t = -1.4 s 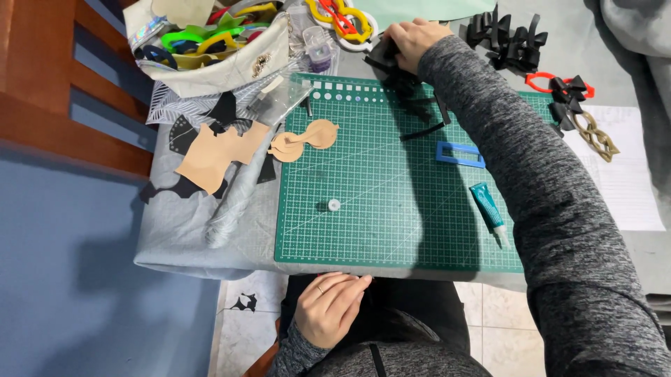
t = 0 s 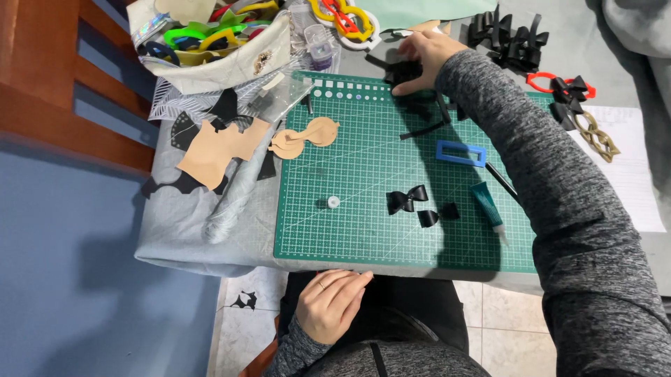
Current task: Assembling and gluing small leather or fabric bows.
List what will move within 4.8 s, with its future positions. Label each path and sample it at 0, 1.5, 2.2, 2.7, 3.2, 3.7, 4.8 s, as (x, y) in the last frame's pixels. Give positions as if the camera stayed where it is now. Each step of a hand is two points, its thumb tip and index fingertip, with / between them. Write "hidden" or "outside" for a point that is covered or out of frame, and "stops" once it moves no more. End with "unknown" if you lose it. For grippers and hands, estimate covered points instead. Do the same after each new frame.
bunch of black bows: (403, 72) (407, 172) stops
black strip: (421, 132) (421, 132) (387, 151) (392, 152) stops
short black strip: hidden hidden hidden (413, 145) (413, 145) (414, 145) (429, 122)
left hand: (362, 288)/(368, 272) (369, 288)/(376, 274) (376, 286)/(381, 273) (382, 284)/(388, 273) (393, 232)/(397, 221) (403, 209)/(402, 201) (393, 248)/(396, 233)
right hand: (398, 95)/(404, 50) (457, 85)/(450, 78) (429, 148)/(402, 136) (435, 150)/(433, 145) (448, 216)/(447, 199) (425, 147)/(428, 139) (432, 125)/(438, 118)

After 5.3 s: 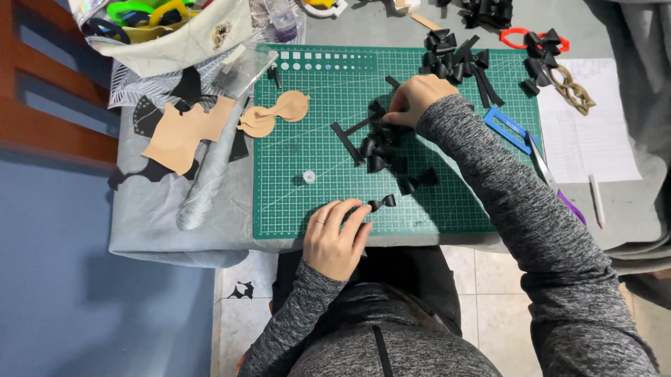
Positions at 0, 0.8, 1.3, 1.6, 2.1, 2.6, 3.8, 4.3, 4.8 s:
teal glue tube: (473, 184) (473, 184) (454, 145) (492, 151) (458, 196) (455, 201) (464, 201) (447, 202) (442, 201)
flat black bow-tail cutout: hidden (416, 197) (417, 214) (417, 214) (414, 216) (412, 215) stops
left hand: (372, 219)/(369, 206) (373, 209)/(370, 201) (399, 232)/(400, 227) (406, 240)/(408, 225) (409, 241)/(407, 222) (410, 241)/(406, 220) (414, 243)/(405, 216) (409, 241)/(406, 218) (407, 241)/(405, 218)
right hand: (390, 122)/(398, 116) (444, 197)/(429, 198) (454, 159)/(461, 141) (489, 166)/(490, 142) (475, 198)/(468, 193) (482, 202)/(482, 196) (501, 202)/(493, 201) (472, 206)/(470, 210) (466, 207)/(466, 212)

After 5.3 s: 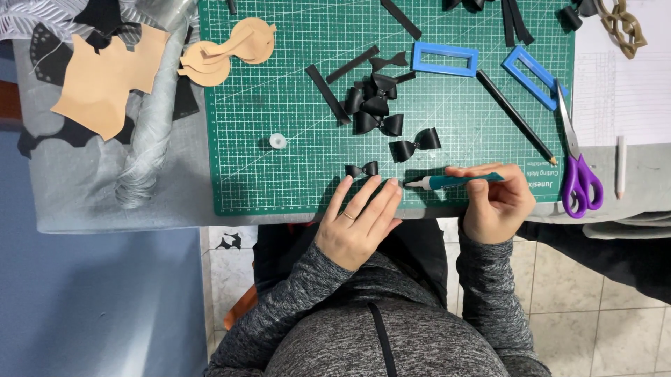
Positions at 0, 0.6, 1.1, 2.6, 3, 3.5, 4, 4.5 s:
teal glue tube: (453, 181) (453, 181) (456, 181) (477, 126) (489, 133) stops
small black bow: (362, 170) (362, 170) (362, 170) (362, 170) (362, 170) (369, 181) (373, 181) (374, 174)
flat black bow-tail cutout: (405, 183) (405, 183) (405, 183) (407, 210) (395, 208) (370, 183) (371, 186) (372, 178)
left hand: (401, 213)/(401, 188) (402, 212)/(402, 187) (401, 212)/(400, 187) (386, 205)/(397, 203) (377, 201)/(379, 195) (364, 191)/(365, 187) (354, 188)/(359, 184) (369, 195)/(369, 175)
right hand: (473, 177)/(472, 180) (475, 178)/(474, 179) (476, 177)/(476, 178) (477, 118)/(502, 81) (418, 211)/(434, 188) (393, 189)/(391, 195) (387, 189)/(391, 190) (386, 177)/(388, 178)

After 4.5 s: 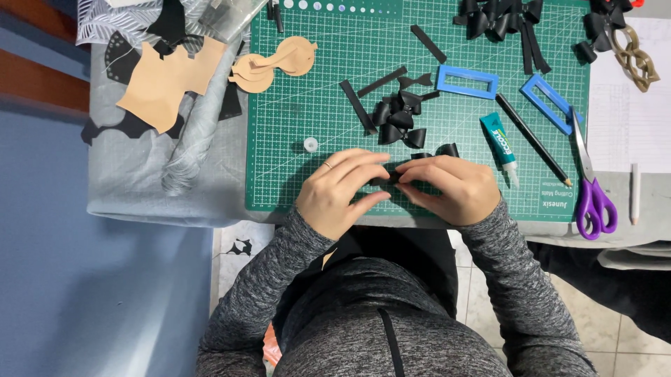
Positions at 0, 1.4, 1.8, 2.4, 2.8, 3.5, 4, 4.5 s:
left hand: (389, 192)/(390, 173) (383, 178)/(383, 174) (383, 178)/(383, 175) (392, 190)/(390, 171) (392, 195)/(387, 167) (384, 180)/(385, 162) (382, 173)/(385, 171) (378, 170)/(384, 174)

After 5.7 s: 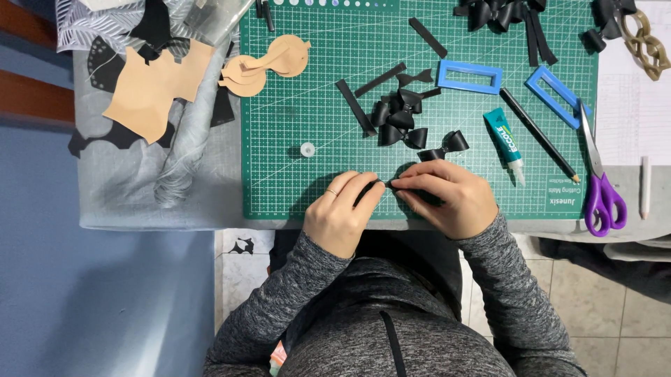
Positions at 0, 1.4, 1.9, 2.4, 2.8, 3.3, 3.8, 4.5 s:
left hand: (375, 182)/(382, 183) (371, 206)/(385, 185) (372, 205)/(387, 188) (370, 205)/(386, 188) (381, 197)/(386, 188) (388, 198)/(387, 186) (383, 202)/(389, 189) (392, 216)/(395, 187)
right hand: (404, 188)/(403, 185) (503, 315)/(478, 318) unknown

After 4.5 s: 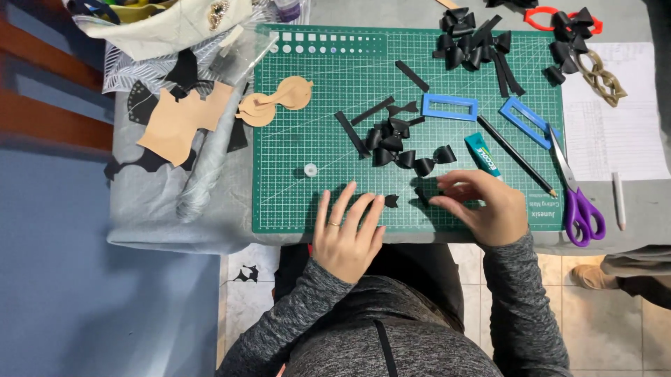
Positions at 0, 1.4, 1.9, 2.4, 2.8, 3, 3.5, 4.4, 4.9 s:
teal glue tube: (482, 156) (482, 156) (482, 156) (482, 156) (482, 156) (482, 156) (482, 151) (461, 250) (454, 251)
small black bow: hidden (413, 248) (415, 278) (417, 256) (407, 253) (404, 249) (395, 237) (403, 238) (404, 238)
left hand: (382, 221)/(383, 195) (405, 238)/(408, 236) (418, 277)/(414, 274) (408, 258)/(413, 249) (399, 256)/(403, 250) (393, 252)/(397, 247) (391, 238)/(391, 231) (396, 242)/(396, 235) (393, 241)/(396, 237)
right hand: (439, 195)/(444, 177) (409, 257)/(423, 253) (416, 282)/(419, 271) (419, 254)/(427, 246) (411, 252)/(417, 243) (415, 233)/(422, 223) (484, 157)/(492, 141) (494, 253)/(486, 252) (474, 258)/(475, 255)

